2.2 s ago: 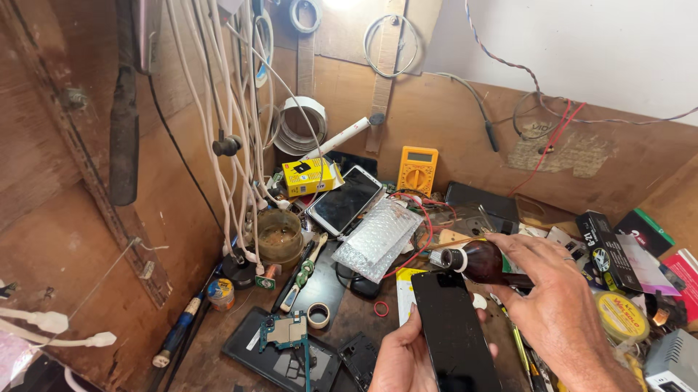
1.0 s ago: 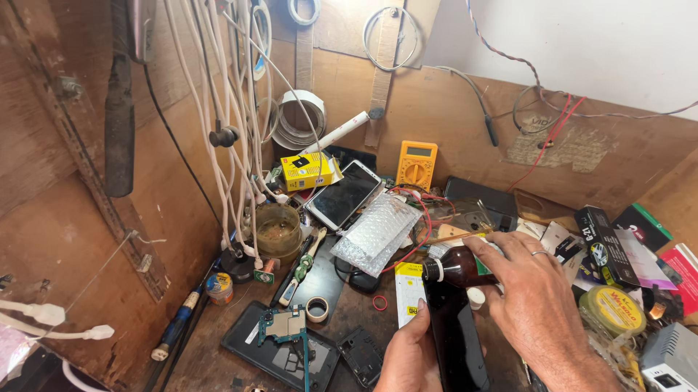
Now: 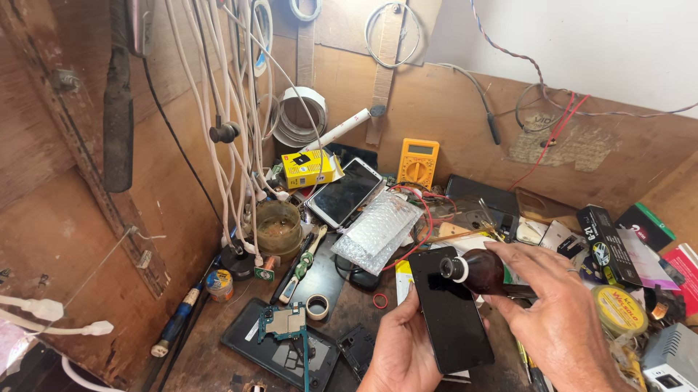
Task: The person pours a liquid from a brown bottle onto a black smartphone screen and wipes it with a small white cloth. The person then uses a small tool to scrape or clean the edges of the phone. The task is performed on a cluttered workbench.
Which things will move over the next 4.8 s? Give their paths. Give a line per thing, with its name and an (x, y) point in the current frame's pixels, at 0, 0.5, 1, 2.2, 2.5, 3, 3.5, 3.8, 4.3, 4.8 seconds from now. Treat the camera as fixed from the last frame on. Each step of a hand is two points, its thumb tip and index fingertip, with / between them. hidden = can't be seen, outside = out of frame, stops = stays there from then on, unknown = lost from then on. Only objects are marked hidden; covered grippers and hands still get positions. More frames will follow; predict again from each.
black smartphone: (450, 310) (454, 308) (439, 286) (440, 296) (433, 280) (421, 273) (415, 263) (407, 261) (404, 262) (395, 262)
brown bottle: (487, 272) (502, 269) (489, 277) (459, 264) (461, 288) (482, 307) (531, 289) (580, 295) (538, 322) (517, 288)
left hand: (413, 284)/(451, 274) (417, 281)/(460, 271) (404, 263)/(436, 250) (407, 270)/(437, 262) (402, 262)/(433, 254) (389, 254)/(423, 240) (380, 246)/(413, 227) (375, 243)/(407, 226) (373, 244)/(403, 228) (361, 242)/(390, 229)
right hand: (490, 301)/(494, 243) (497, 300)/(510, 243) (492, 303)/(494, 246) (478, 288)/(466, 233) (487, 311)/(468, 253) (504, 332)/(490, 277) (511, 317)/(538, 266) (542, 317)/(569, 279) (496, 342)/(523, 315) (475, 303)/(508, 284)

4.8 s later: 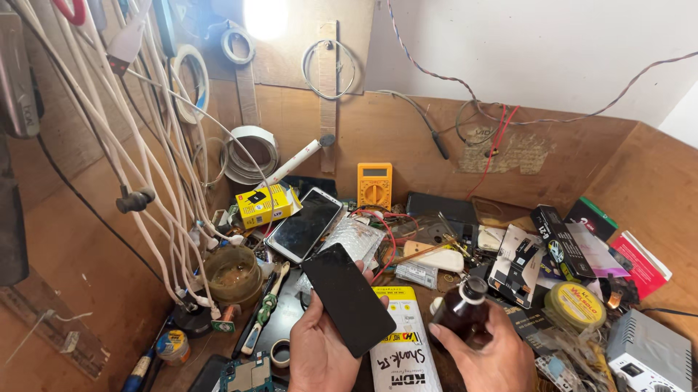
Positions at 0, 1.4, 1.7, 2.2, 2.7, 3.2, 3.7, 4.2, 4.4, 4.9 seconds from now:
black smartphone: (348, 299) (371, 315) (385, 318) (396, 322) stops
brown bottle: (460, 315) (442, 277) stops
white bottle cap: (436, 306) hidden (479, 249) (459, 253) (453, 245) (460, 245) stops
small blade tool with white, blue and yellow wrap: hidden hidden hidden hidden hidden (492, 319) (497, 320) (501, 320) (509, 290) (531, 272)
metal tweezers: hidden hidden hidden hidden hidden hidden (509, 352) (509, 352) (509, 352) (505, 322)
left hand: (310, 284)/(340, 265) (331, 299)/(364, 275) (348, 299)/(376, 278) (359, 306)/(382, 285) stops
right hand: (435, 327)/(465, 301) (473, 300)/(453, 274) (481, 264)/(477, 236) (449, 260)/(469, 252) (444, 244)/(455, 238) (514, 250)/(520, 247) (502, 322)/(503, 318) (491, 309)/(500, 309) (510, 289)/(512, 288) (532, 276)/(563, 257)

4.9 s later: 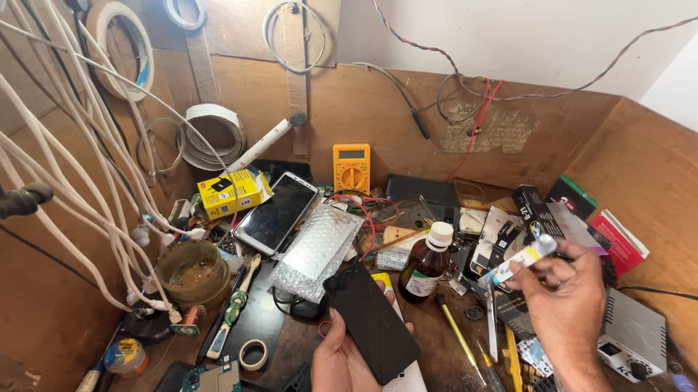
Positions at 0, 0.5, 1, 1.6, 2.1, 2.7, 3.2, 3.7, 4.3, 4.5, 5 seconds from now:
small blade tool with white, blue and yellow wrap: (517, 262) (508, 294) (515, 271) (520, 275) (454, 305) (419, 321) (416, 323) (403, 320) (393, 328) (408, 309) (402, 345)
metal tweezers: (492, 322) (495, 330) (490, 312) (463, 312) stops
right hand: (517, 265)/(549, 244) (514, 301)/(517, 286) (520, 280)/(521, 267) (521, 278)/(515, 284) (461, 309)/(461, 313) (409, 321)/(418, 302) (405, 323)/(413, 302) (405, 327)/(409, 308) (399, 324)/(403, 310) (416, 318)/(417, 303) (398, 350)/(403, 330)

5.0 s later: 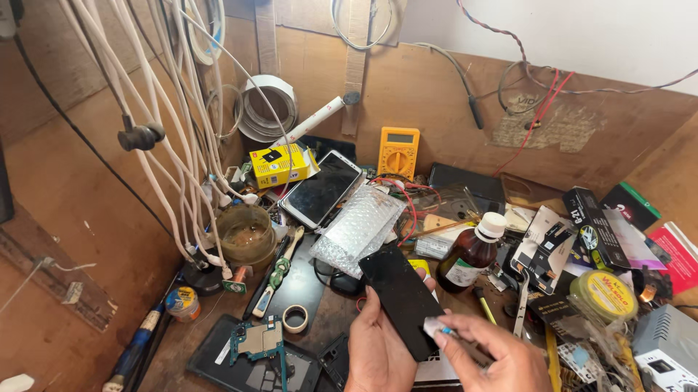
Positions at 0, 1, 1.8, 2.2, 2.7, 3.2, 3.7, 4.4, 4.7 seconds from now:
black smartphone: (405, 301) (404, 300) (407, 298) (410, 305) (413, 303) (402, 302) (397, 306) (401, 286) (402, 289)
small blade tool with white, blue and yellow wrap: (443, 330) (423, 340) (453, 326) (467, 319) (472, 333) (462, 313) (453, 319) (443, 289) (439, 289)
left hand: (366, 284)/(404, 265) (369, 286)/(403, 269) (372, 287)/(409, 273) (364, 282)/(404, 265) (369, 282)/(392, 265) (349, 264)/(401, 255) (347, 263)/(400, 262) (357, 239)/(410, 250) (358, 241)/(411, 254)
right hand: (439, 335)/(444, 317) (416, 341)/(422, 320) (421, 351)/(414, 327) (463, 326)/(471, 310) (453, 338)/(457, 338) (464, 318)/(455, 321) (445, 317)/(451, 305) (439, 291)/(443, 274) (434, 292)/(439, 275)

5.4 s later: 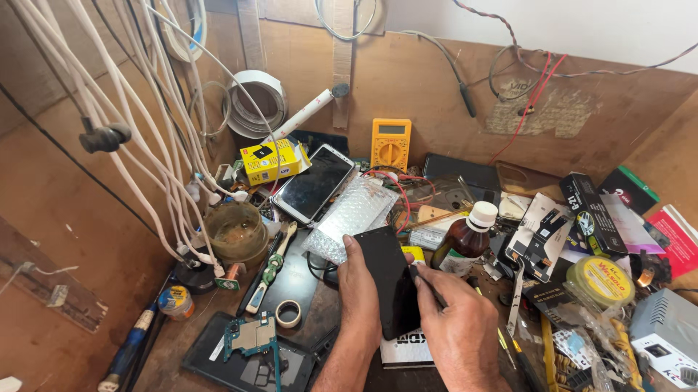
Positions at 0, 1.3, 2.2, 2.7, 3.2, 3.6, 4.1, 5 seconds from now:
black smartphone: (390, 282) (391, 284) (391, 284) (391, 285) (392, 285) (393, 285) (392, 285) (410, 282)
small blade tool with white, blue and yellow wrap: (423, 282) (425, 281) (422, 277) (433, 291) (435, 290) (426, 280) (426, 282) (454, 302)
left hand: (346, 238)/(400, 249) (343, 239)/(399, 248) (342, 240)/(397, 248) (340, 238)/(396, 244) (343, 237)/(396, 242) (344, 240)/(396, 241) (344, 238)/(397, 242) (389, 225)/(379, 245)
right hand: (421, 283)/(422, 267) (421, 281)/(418, 271) (419, 279)/(419, 271) (428, 283)/(420, 272) (429, 283)/(423, 274) (426, 285)/(424, 274) (427, 290)/(427, 276) (446, 291)/(439, 284)

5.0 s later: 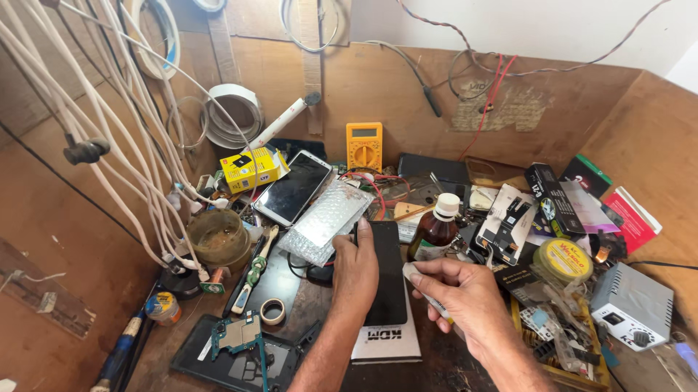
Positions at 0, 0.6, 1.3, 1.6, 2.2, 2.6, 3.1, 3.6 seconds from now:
small blade tool with white, blue and yellow wrap: (423, 287) (422, 284) (400, 266) (399, 266) (399, 268) (398, 269) (414, 278) (413, 294)
left hand: (361, 221)/(355, 241) (390, 240)/(370, 246) (383, 240)/(371, 241) (383, 244)/(369, 241) (382, 249)/(372, 247) stops
right hand: (415, 278)/(410, 272) (414, 278)/(411, 272) (402, 272)/(397, 258) (401, 271)/(396, 258) (400, 274)/(396, 264) (399, 275)/(396, 262) (409, 283)/(414, 268) (409, 299)/(414, 280)

